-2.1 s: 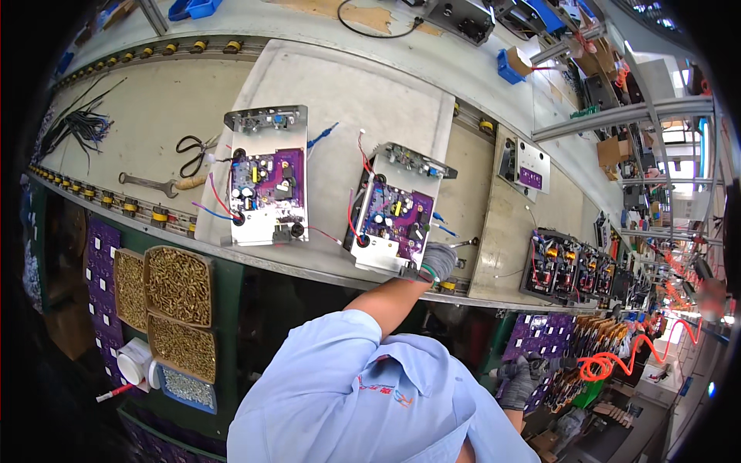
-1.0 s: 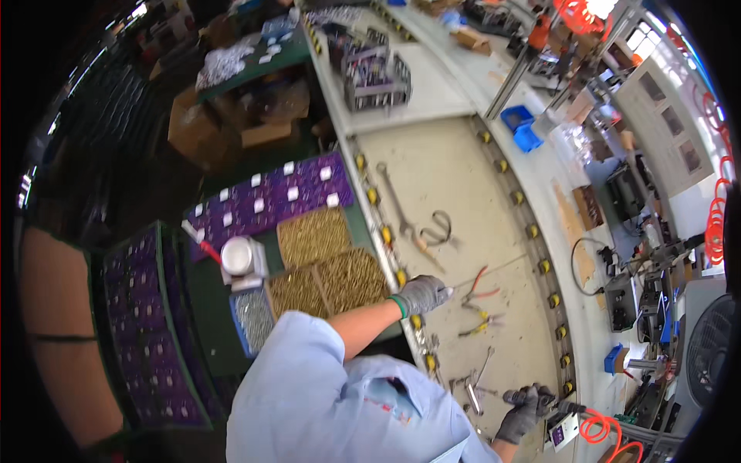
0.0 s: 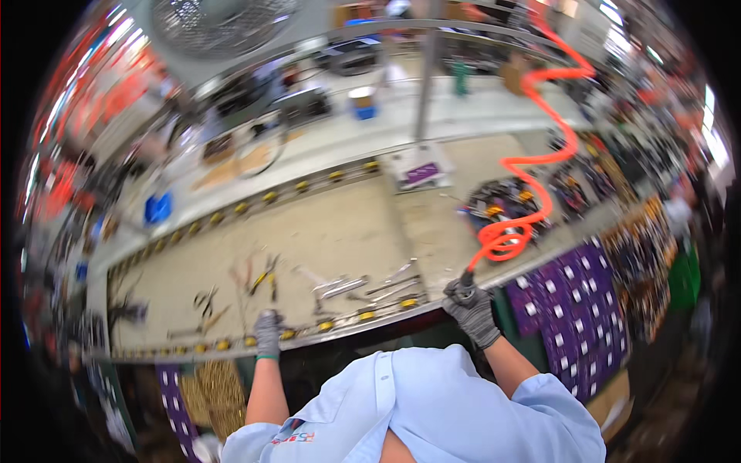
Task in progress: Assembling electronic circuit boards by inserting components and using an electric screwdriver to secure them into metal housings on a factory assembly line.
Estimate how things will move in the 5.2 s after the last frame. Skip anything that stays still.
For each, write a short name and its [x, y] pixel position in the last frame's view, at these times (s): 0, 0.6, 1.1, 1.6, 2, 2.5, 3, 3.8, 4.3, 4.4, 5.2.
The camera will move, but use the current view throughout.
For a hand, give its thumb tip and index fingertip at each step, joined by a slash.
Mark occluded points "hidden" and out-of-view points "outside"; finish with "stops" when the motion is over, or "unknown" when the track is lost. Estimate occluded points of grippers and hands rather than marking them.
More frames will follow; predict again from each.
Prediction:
power screwdriver with orange coiled hose: [463, 291] [519, 390] [484, 347] [487, 303] [484, 306] stops
black chassis with copper coil and wires: [492, 211] [492, 211] [492, 211] [492, 211] [303, 281] [308, 282] [309, 281] [277, 275] stops
black chassis with copper coil and wires: [522, 204] [522, 204] [522, 204] [522, 204] [522, 204] [522, 204] [522, 204] [388, 263] stops
beige conveyor pallet board: [480, 214] [462, 206] [385, 241] [347, 251] [326, 247] stops
left hand: [273, 312]/[282, 315] [411, 251]/[410, 252] [321, 279]/[318, 280] [274, 304]/[294, 313] [277, 308]/[289, 315] [268, 263]/[269, 267] [286, 259]/[287, 257] [219, 265]/[221, 260] [366, 293]/[364, 292] [351, 278]/[355, 270] [325, 265]/[322, 252]
right hand: [448, 305]/[451, 293] [495, 399]/[508, 391] [465, 354]/[480, 334] [474, 309]/[484, 299] [482, 310]/[489, 298] [480, 318]/[489, 312] [307, 323]/[300, 309] [371, 303]/[362, 280] [399, 292]/[396, 288] [397, 291]/[393, 288] [386, 276]/[388, 271]

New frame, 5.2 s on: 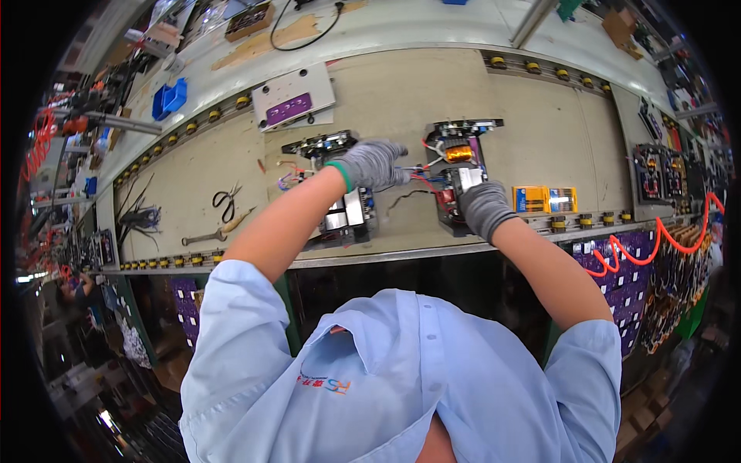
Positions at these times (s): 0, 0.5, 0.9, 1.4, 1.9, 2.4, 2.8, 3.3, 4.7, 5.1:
black chassis with copper coil and wires: [336, 197] [343, 188] [342, 188] [341, 190] [341, 187] [340, 189] [349, 183] stops
metal plate with purple circuit board: [293, 96] [293, 96] [293, 96] [293, 96] [310, 98] [226, 128] [263, 166] [303, 174] [334, 193] [345, 187]
left hand: [403, 176]/[397, 156] [330, 236]/[326, 239] [327, 232]/[326, 232] [295, 155]/[296, 156] [303, 87]/[289, 81] [216, 147]/[221, 139] [242, 178]/[252, 166] [287, 181]/[294, 171] [318, 218]/[325, 198] [323, 131]/[324, 115]
right hand: [470, 201]/[470, 194] [493, 213]/[489, 204] [440, 205]/[440, 196] [343, 229]/[347, 225] [343, 228]/[348, 226] [353, 212]/[353, 212] [347, 203]/[346, 197] [353, 215]/[347, 200] [360, 162]/[375, 157] [363, 129]/[366, 141]

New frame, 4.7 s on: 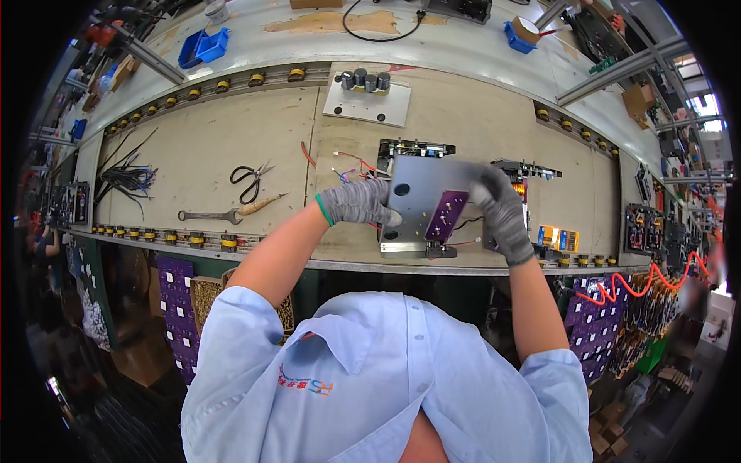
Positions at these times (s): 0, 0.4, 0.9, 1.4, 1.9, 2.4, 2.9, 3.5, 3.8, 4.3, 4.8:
black chassis with copper coil and wires: [417, 156] [417, 156] [411, 202] [410, 207] [414, 203] stops
left hand: [399, 224]/[403, 204] [419, 137]/[416, 120] [436, 149]/[430, 146] [433, 153]/[429, 147] [360, 196]/[364, 198] [365, 209]/[374, 214] [372, 220]/[380, 214] [387, 225]/[382, 222] [377, 224]/[377, 215] [389, 228]/[390, 218] [370, 227]/[373, 221]
right hand: [480, 184]/[477, 180] [470, 151]/[456, 160] [430, 166]/[430, 169] [429, 163]/[429, 163] [402, 201]/[401, 186] [380, 192]/[376, 179] [346, 215]/[347, 195] [384, 215]/[386, 213] [387, 224]/[385, 221] [387, 225]/[392, 222] [404, 236]/[413, 215]

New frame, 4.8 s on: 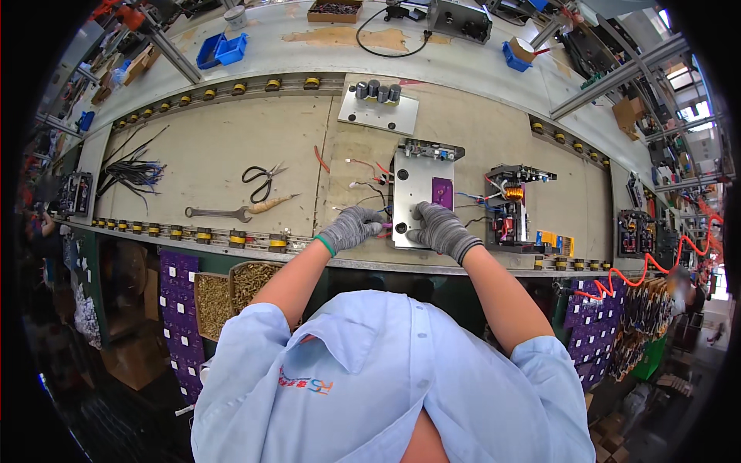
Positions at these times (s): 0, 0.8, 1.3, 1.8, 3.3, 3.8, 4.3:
left hand: [379, 226]/[382, 222] [403, 209]/[402, 226] [406, 218]/[388, 217] [412, 214]/[409, 213] [399, 191]/[400, 191] [398, 184]/[408, 188] [402, 183]/[407, 188]
right hand: [412, 234]/[420, 215] [403, 232]/[410, 222] [431, 210]/[439, 209] [405, 255]/[410, 249] [416, 206]/[425, 200] [414, 212]/[423, 198] [407, 206]/[419, 193]

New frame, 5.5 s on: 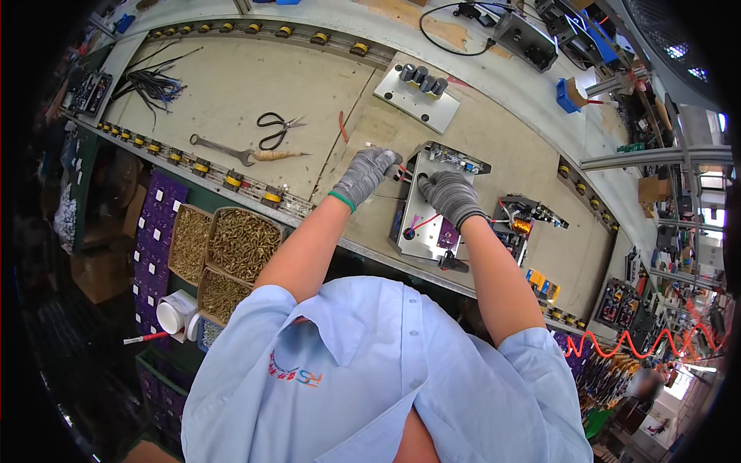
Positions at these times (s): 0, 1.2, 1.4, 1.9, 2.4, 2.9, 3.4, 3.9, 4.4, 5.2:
left hand: [392, 153]/[400, 161] [431, 184]/[421, 188] [419, 174]/[402, 170] [390, 149]/[388, 164] [364, 133]/[374, 134] [408, 177]/[412, 181] [415, 178]/[416, 185] [430, 179]/[414, 172] [431, 197]/[424, 194] [403, 164]/[396, 168]
right hand: [420, 183]/[433, 186] [408, 200]/[417, 201] [416, 195]/[425, 194] [444, 176]/[440, 181] [438, 169]/[441, 168] [423, 204]/[432, 202] [421, 211]/[430, 211] [418, 211]/[427, 210] [434, 181]/[429, 177] [415, 257]/[417, 243]

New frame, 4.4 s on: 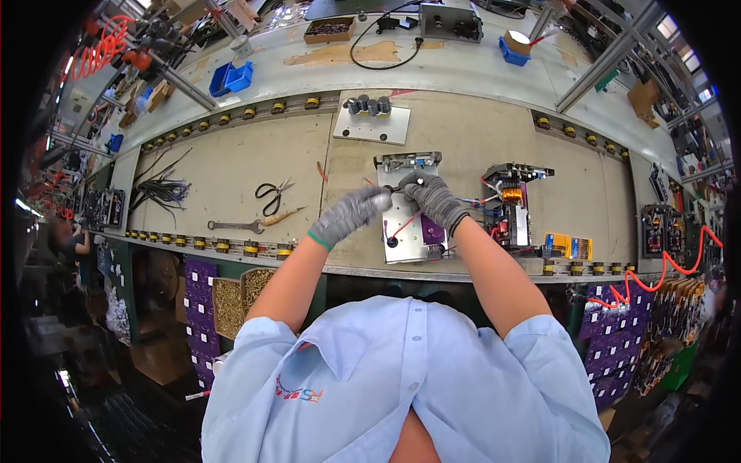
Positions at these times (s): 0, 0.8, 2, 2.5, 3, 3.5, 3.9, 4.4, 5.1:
black chassis with copper coil and wires: [411, 210] [407, 206] [385, 217] stops
black chassis with copper coil and wires: [509, 210] [509, 210] [509, 210] [509, 210] [511, 215] [519, 210] [507, 211] [518, 213] [523, 248]
metal plate with purple circuit board: [412, 213] [411, 209] [390, 216] [400, 209] stops
metal plate with purple circuit board: [372, 120] [372, 120] [372, 120] [375, 119] [382, 94] [483, 103] [530, 159] [530, 176] [536, 198]
left hand: [392, 203]/[392, 203] [374, 185]/[372, 191] [357, 199]/[354, 210] [353, 143]/[360, 135] [365, 98]/[361, 87] [456, 111]/[437, 108] [510, 162]/[487, 158] [507, 173]/[492, 168] [518, 187]/[504, 187]
right hand: [403, 188]/[399, 187] [411, 262]/[409, 249] [453, 245]/[452, 224] [534, 238]/[536, 227] [476, 226]/[473, 223] [520, 240]/[513, 224] [503, 231]/[497, 217] [521, 241]/[515, 233] [552, 238]/[537, 225]

